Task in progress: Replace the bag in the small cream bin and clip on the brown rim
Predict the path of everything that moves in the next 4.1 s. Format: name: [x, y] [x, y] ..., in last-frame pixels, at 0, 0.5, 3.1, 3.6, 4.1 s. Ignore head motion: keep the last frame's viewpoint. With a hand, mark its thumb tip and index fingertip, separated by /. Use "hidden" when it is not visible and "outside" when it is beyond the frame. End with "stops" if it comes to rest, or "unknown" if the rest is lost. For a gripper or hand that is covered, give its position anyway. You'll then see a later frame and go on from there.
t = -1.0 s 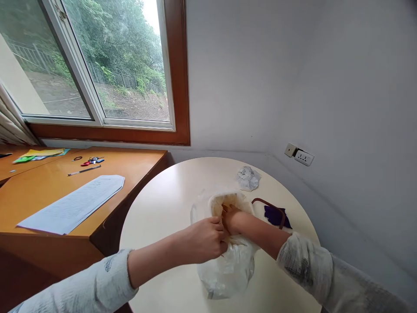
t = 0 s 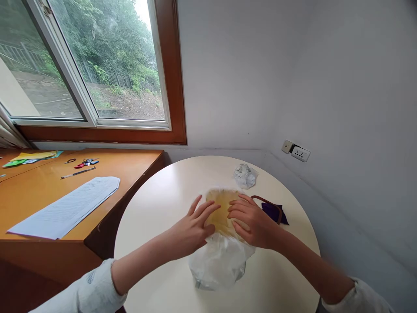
translucent white bin bag: [220, 250] [216, 245] [218, 228] [217, 234] [217, 233]
small cream bin: [221, 224] [221, 224] [218, 214] stops
left hand: [205, 240]/[209, 236] [198, 233]/[203, 240] [205, 227]/[202, 190] [223, 216]/[223, 209] [222, 213]/[216, 214]
right hand: [236, 223]/[227, 223] [242, 229]/[233, 216] [242, 193]/[239, 188] [237, 186]/[234, 189] [246, 187]/[242, 191]

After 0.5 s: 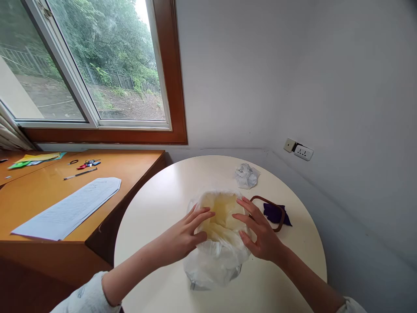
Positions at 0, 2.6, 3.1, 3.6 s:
translucent white bin bag: [216, 248] [218, 229] [217, 236] [217, 235]
small cream bin: [220, 226] [219, 216] stops
left hand: [198, 236]/[203, 243] [205, 228]/[203, 191] [224, 218]/[224, 211] [222, 214]/[217, 215]
right hand: [243, 231]/[233, 218] [243, 194]/[240, 189] [238, 187]/[235, 189] [248, 187]/[243, 192]

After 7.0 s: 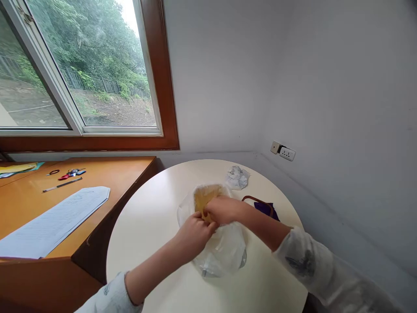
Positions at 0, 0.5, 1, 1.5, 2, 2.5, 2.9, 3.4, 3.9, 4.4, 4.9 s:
translucent white bin bag: [219, 242] [209, 227] [210, 234] [205, 221] stops
small cream bin: [211, 222] [206, 214] [204, 213] [203, 206] stops
brown bin rim: [257, 211] [255, 211] [255, 210] [247, 173] [201, 175] [192, 187] [202, 180] [225, 168] [213, 180] [193, 180] [191, 182]
left hand: [211, 229]/[212, 233] [203, 210]/[198, 215] [222, 213]/[225, 207] [203, 188]/[207, 181] [168, 173]/[167, 159] [173, 181]/[174, 174] [182, 176]/[185, 172] [190, 185]/[193, 178] [187, 188]/[190, 179] [178, 172]/[181, 170] [173, 174]/[178, 175]
right hand: [216, 218]/[211, 220] [259, 216]/[258, 220] [258, 219]/[260, 225] [255, 187]/[253, 189] [223, 185]/[217, 188] [214, 190]/[208, 193] [221, 185]/[217, 188] [237, 179]/[235, 179] [227, 185]/[226, 191] [214, 180]/[207, 180] [210, 178]/[203, 174]

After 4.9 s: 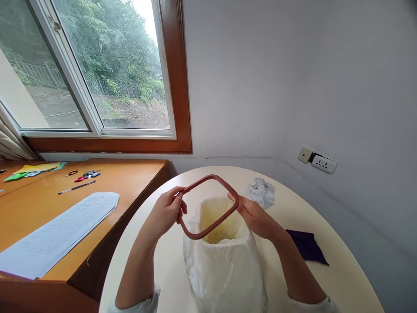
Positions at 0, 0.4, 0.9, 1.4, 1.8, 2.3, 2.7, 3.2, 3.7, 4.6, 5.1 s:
brown bin rim: [208, 207] [213, 211] [225, 210] [255, 197] [250, 205] [247, 224] [238, 221] [233, 226] [232, 227] [231, 233] [229, 232]
left hand: [186, 194]/[192, 193] [190, 197]/[195, 196] [203, 197]/[205, 202] [214, 205]/[220, 206] [216, 206]/[223, 209] [217, 223]/[230, 210] [213, 238]/[213, 244] [220, 252]/[215, 253] [218, 255]/[213, 258] [222, 236]/[219, 202] [221, 231]/[219, 200]
right hand: [235, 202]/[224, 193] [239, 199]/[228, 195] [245, 191]/[242, 185] [268, 187]/[263, 183] [265, 189]/[259, 185] [255, 197]/[248, 194] [247, 195]/[239, 191] [241, 202]/[232, 197] [242, 203]/[230, 197] [243, 208]/[229, 201] [244, 210]/[231, 203]

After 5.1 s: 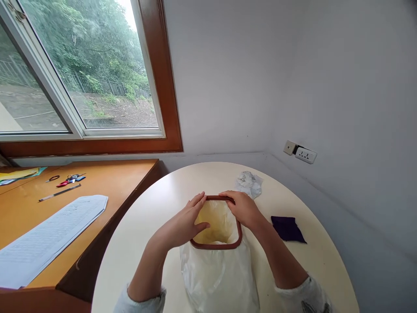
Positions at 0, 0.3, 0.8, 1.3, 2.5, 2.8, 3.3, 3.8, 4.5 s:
translucent white bin bag: [218, 263] [218, 263] [218, 263] [218, 263] [214, 270] [210, 269] [209, 240] [217, 205] [219, 197]
small cream bin: [217, 247] [217, 247] [217, 247] [217, 247] [210, 245] [211, 252] [210, 225] [216, 195] [217, 189]
brown bin rim: [216, 223] [216, 220] [219, 223] [218, 220] [211, 222] [214, 229] [211, 203] [216, 176] [216, 170]
left hand: [208, 223]/[207, 194] [208, 217]/[205, 195] [217, 216]/[212, 197] [214, 213]/[210, 197] [226, 244]/[227, 241] [207, 259]/[210, 246] [209, 225]/[207, 225] [222, 187]/[219, 189] [223, 180]/[220, 182]
right hand: [230, 201]/[218, 196] [231, 196]/[223, 190] [218, 222]/[219, 200] [224, 217]/[220, 198] [276, 229]/[269, 226] [278, 228]/[272, 223] [277, 229]/[269, 227] [277, 233]/[266, 229] [278, 229]/[271, 225]

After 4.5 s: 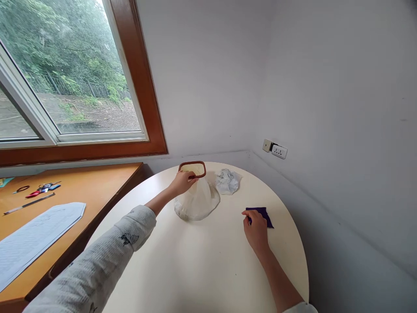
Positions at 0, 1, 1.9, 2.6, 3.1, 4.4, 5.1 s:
translucent white bin bag: [197, 195] [191, 195] [191, 197] [228, 247] [244, 238] [243, 217] [243, 217]
small cream bin: [195, 187] [190, 188] [189, 189] [229, 232] [246, 225] [244, 208] [244, 208]
brown bin rim: [192, 170] [188, 171] [188, 172] [232, 206] [249, 201] [249, 187] [249, 187]
purple cloth: [260, 217] [210, 227] [159, 229] [159, 228] [158, 229] [175, 232] [185, 238]
left hand: [198, 178]/[197, 180] [192, 225]/[200, 225] [165, 220]/[164, 217] [164, 220]/[164, 218] [164, 219]/[164, 218] [173, 221]/[184, 216] [178, 227]/[190, 219]
right hand: [248, 218]/[242, 215] [214, 231]/[210, 226] [187, 183]/[187, 180] [232, 225]/[234, 229] [249, 217]/[251, 220] [213, 222]/[212, 227] [190, 232]/[190, 233]

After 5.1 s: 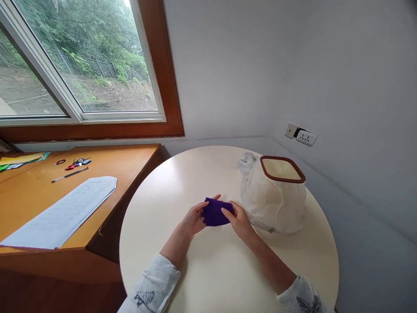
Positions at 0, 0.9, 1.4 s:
purple cloth: [217, 212] [293, 250] [298, 251]
left hand: [210, 202]/[220, 196] [202, 197]/[203, 196] [190, 195]/[192, 196]
right hand: [223, 208]/[222, 208] [300, 232]/[300, 225] [213, 216]/[212, 199]

